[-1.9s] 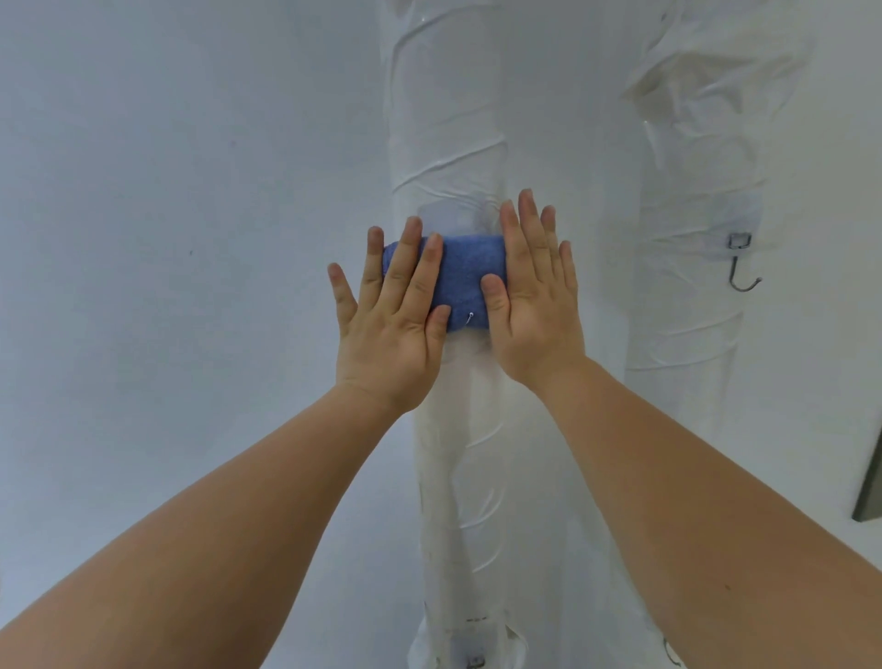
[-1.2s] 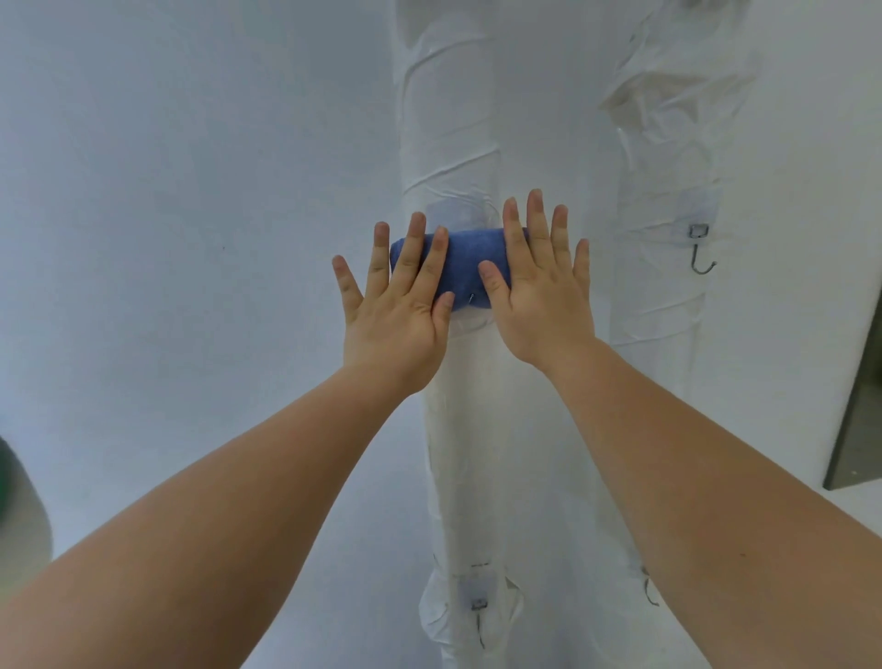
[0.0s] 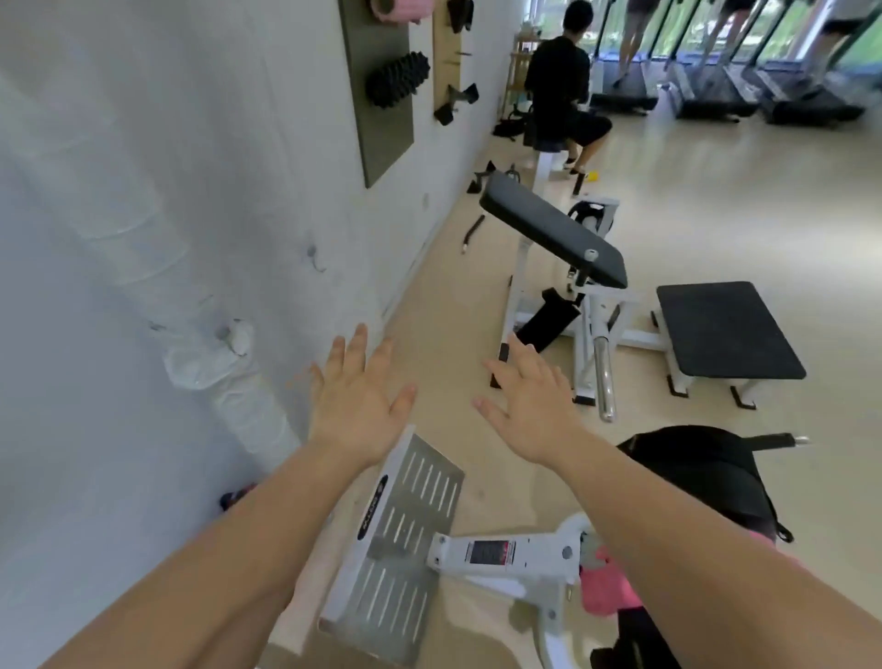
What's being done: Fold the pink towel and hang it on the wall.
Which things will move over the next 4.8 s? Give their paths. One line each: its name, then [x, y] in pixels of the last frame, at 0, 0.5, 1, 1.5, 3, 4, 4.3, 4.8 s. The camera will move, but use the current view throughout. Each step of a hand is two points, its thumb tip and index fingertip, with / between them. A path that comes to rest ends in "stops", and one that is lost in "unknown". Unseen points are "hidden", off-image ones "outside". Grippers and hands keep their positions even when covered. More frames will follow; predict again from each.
pink towel: [609, 588] [609, 588] [642, 584] [649, 591] [488, 524] [318, 535] [277, 569] [310, 588]
left hand: [411, 377]/[384, 330] [655, 510]/[625, 460] [733, 578]/[714, 541] [770, 571]/[775, 558] [463, 609]/[455, 640] outside [67, 661]/[113, 638] [184, 529]/[233, 516]
right hand: [477, 392]/[485, 353] [722, 539]/[717, 501] [786, 580]/[760, 557] [790, 568]/[781, 560] [663, 422]/[661, 424] [229, 516]/[228, 540] [200, 558]/[185, 566] [222, 541]/[200, 530]

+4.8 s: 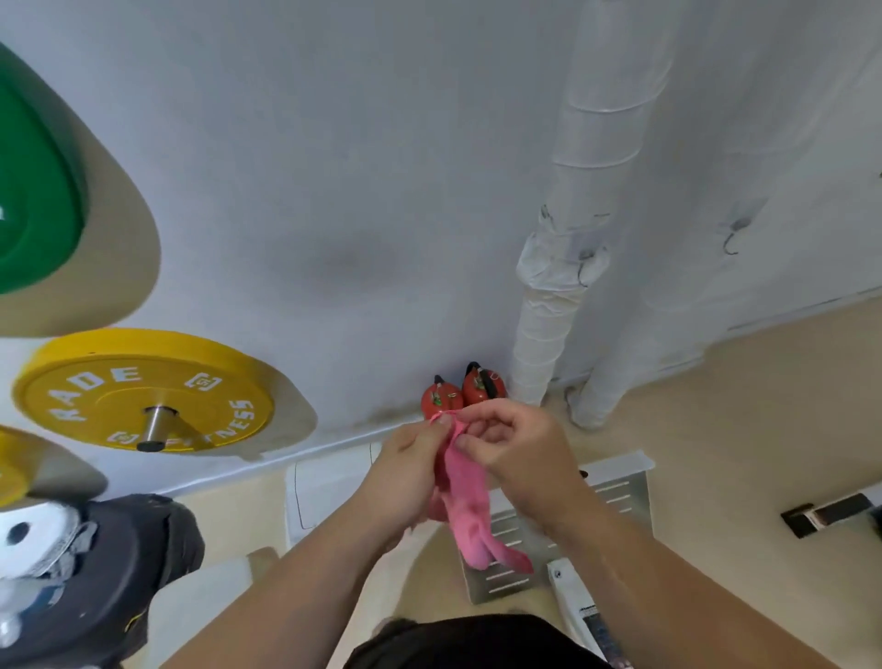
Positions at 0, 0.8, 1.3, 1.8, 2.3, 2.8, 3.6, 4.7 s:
pink towel: [467, 490] [489, 516] [520, 525] [484, 489] [424, 424] [455, 368] [491, 464] [484, 410]
left hand: [450, 408]/[481, 431] [480, 438]/[501, 451] [500, 441]/[511, 460] [459, 379]/[472, 423] [331, 301]/[354, 337] [327, 306]/[355, 312] [469, 369]/[504, 385] [457, 329]/[477, 333]
right hand: [461, 442]/[456, 419] [491, 449]/[501, 444] [490, 446]/[513, 437] [490, 460]/[507, 459] [541, 408]/[551, 419] [611, 311]/[632, 303] [487, 405]/[485, 397] [542, 400]/[555, 397]

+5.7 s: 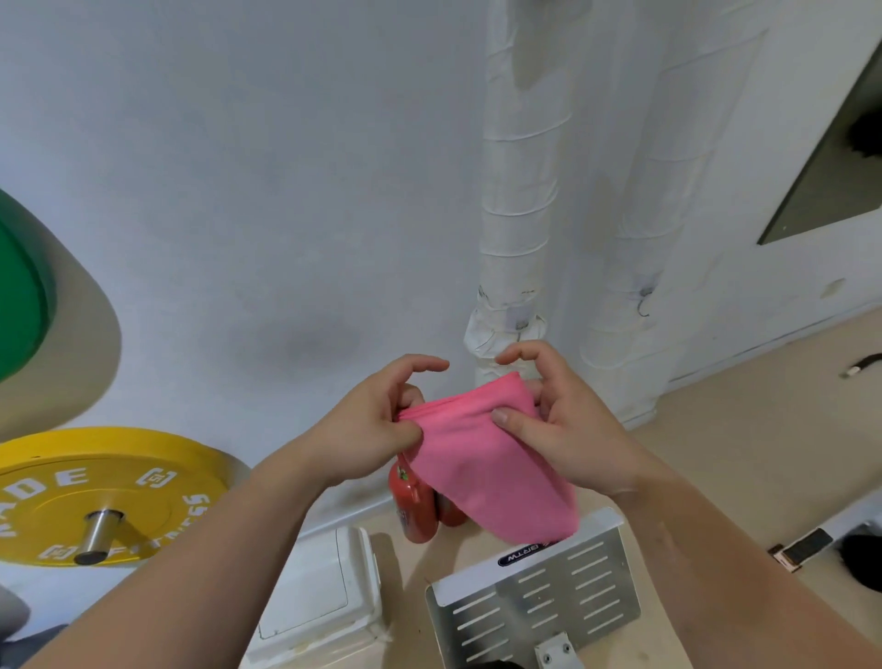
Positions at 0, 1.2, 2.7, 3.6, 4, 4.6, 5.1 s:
pink towel: [489, 455] [435, 456] [534, 490] [428, 437] [411, 414] [516, 337] [753, 222]
left hand: [408, 435]/[448, 369] [354, 395]/[380, 363] [511, 446]/[493, 407] [416, 465]/[408, 387] [358, 395]/[351, 360] [497, 357]/[496, 336] [722, 226]/[710, 195]
right hand: [494, 412]/[498, 369] [516, 511]/[497, 509] [547, 429]/[549, 379] [449, 455]/[456, 377] [447, 427]/[436, 380] [536, 360]/[527, 326] [766, 215]/[770, 181]

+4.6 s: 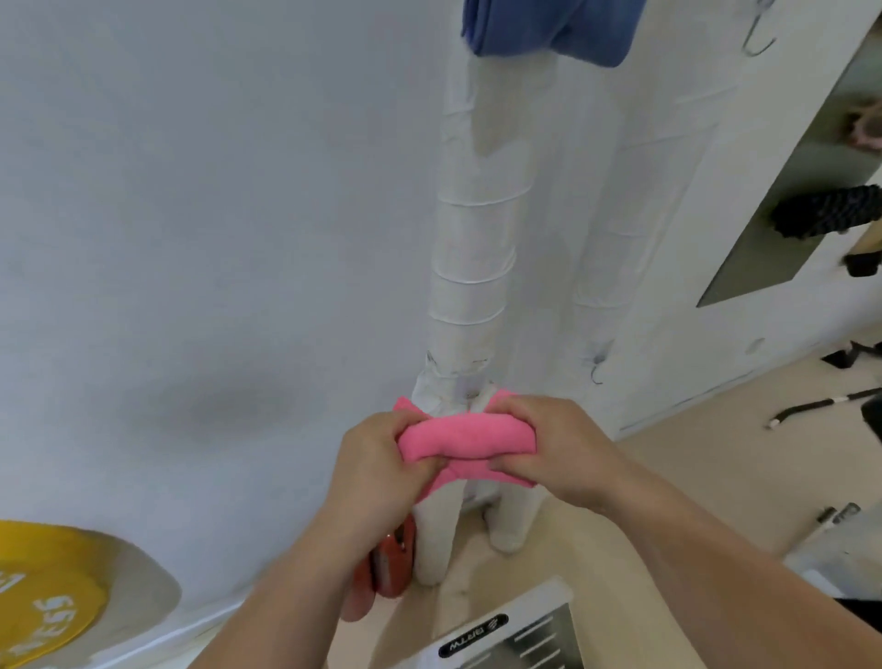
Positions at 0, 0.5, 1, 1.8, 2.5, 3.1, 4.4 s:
pink towel: [466, 439] [711, 310] [776, 163] [770, 3] [761, 17] [755, 22] [776, 39]
left hand: [442, 458]/[443, 432] [681, 311]/[670, 279] [759, 185]/[771, 138] [750, 33]/outside [734, 39]/outside [732, 53]/outside [538, 352]/[524, 293]
right hand: [488, 465]/[479, 421] [722, 302]/[726, 269] [777, 180]/[798, 154] [774, 30]/outside [783, 25]/outside [761, 42]/outside [560, 333]/[566, 290]

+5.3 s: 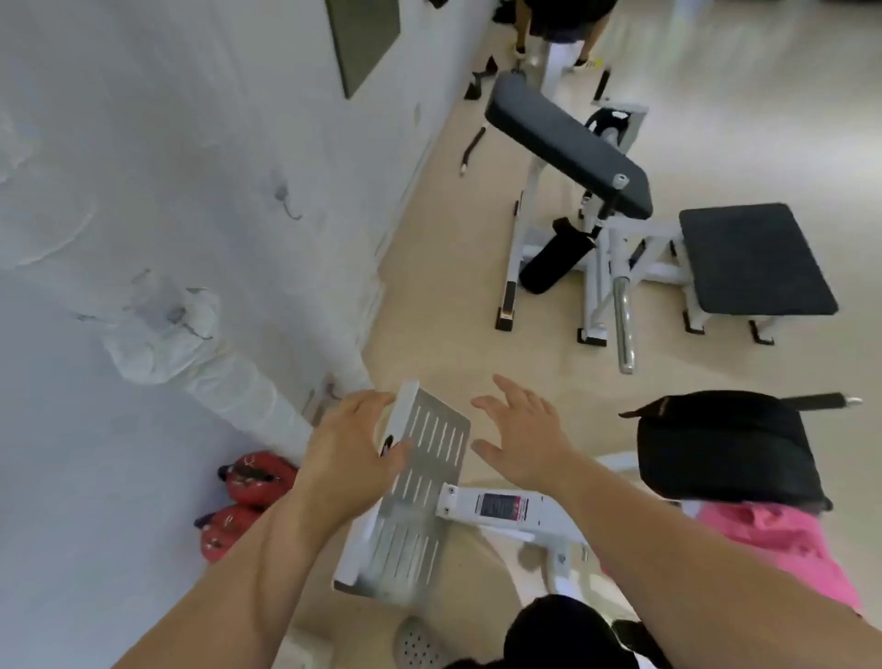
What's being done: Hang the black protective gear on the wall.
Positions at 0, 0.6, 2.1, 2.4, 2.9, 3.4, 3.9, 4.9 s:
pink towel: [772, 545] [831, 535] outside outside outside outside outside outside
left hand: [407, 438]/[390, 394] [709, 537]/[682, 504] [728, 490]/[755, 502] [583, 551]/[576, 552] outside outside outside outside
right hand: [475, 439]/[474, 396] [789, 565]/[771, 537] [754, 490]/[730, 491] [595, 481]/[601, 516] [406, 531]/[398, 571] [205, 508]/[174, 551] [262, 621]/[213, 603] outside

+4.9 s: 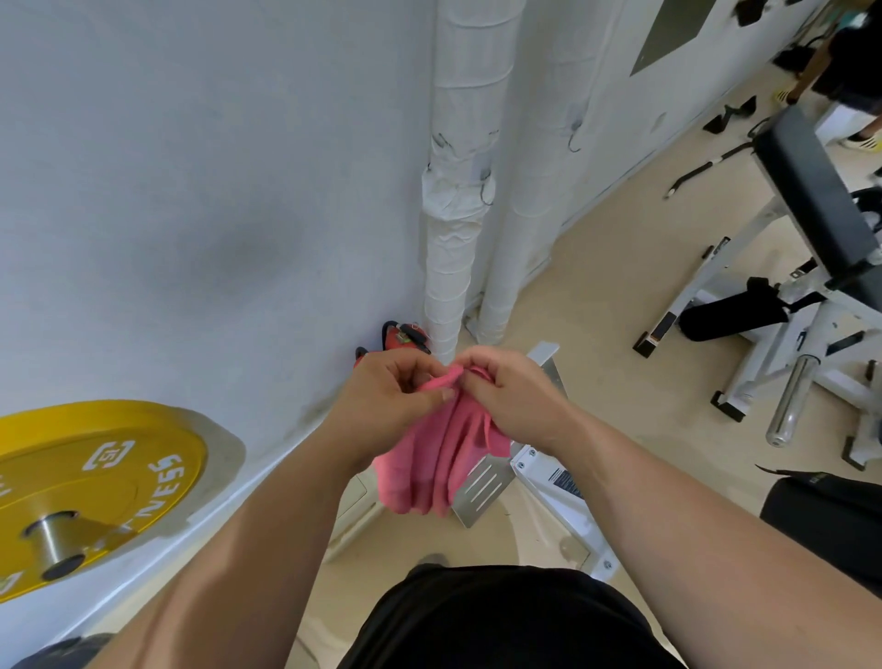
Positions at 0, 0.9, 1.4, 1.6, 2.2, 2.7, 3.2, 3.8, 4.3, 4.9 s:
pink towel: [434, 448] [428, 390] [436, 365] [425, 372] [436, 380] [438, 419] [522, 315] [634, 291] [659, 276] [708, 290]
left hand: [450, 392]/[451, 382] [435, 357]/[448, 339] [415, 333]/[439, 328] [410, 326]/[429, 319] [420, 329]/[453, 328] [444, 335]/[473, 339] [469, 232]/[488, 247] [514, 261]/[533, 268] [554, 248]/[549, 225] [671, 250]/[675, 237]
right hand: [462, 372]/[446, 379] [467, 368]/[454, 331] [453, 332]/[452, 323] [461, 359]/[430, 323] [433, 337]/[457, 351] [447, 353]/[476, 349] [576, 340]/[591, 335] [703, 242]/[729, 234] [723, 218]/[720, 207] [700, 248]/[707, 213]

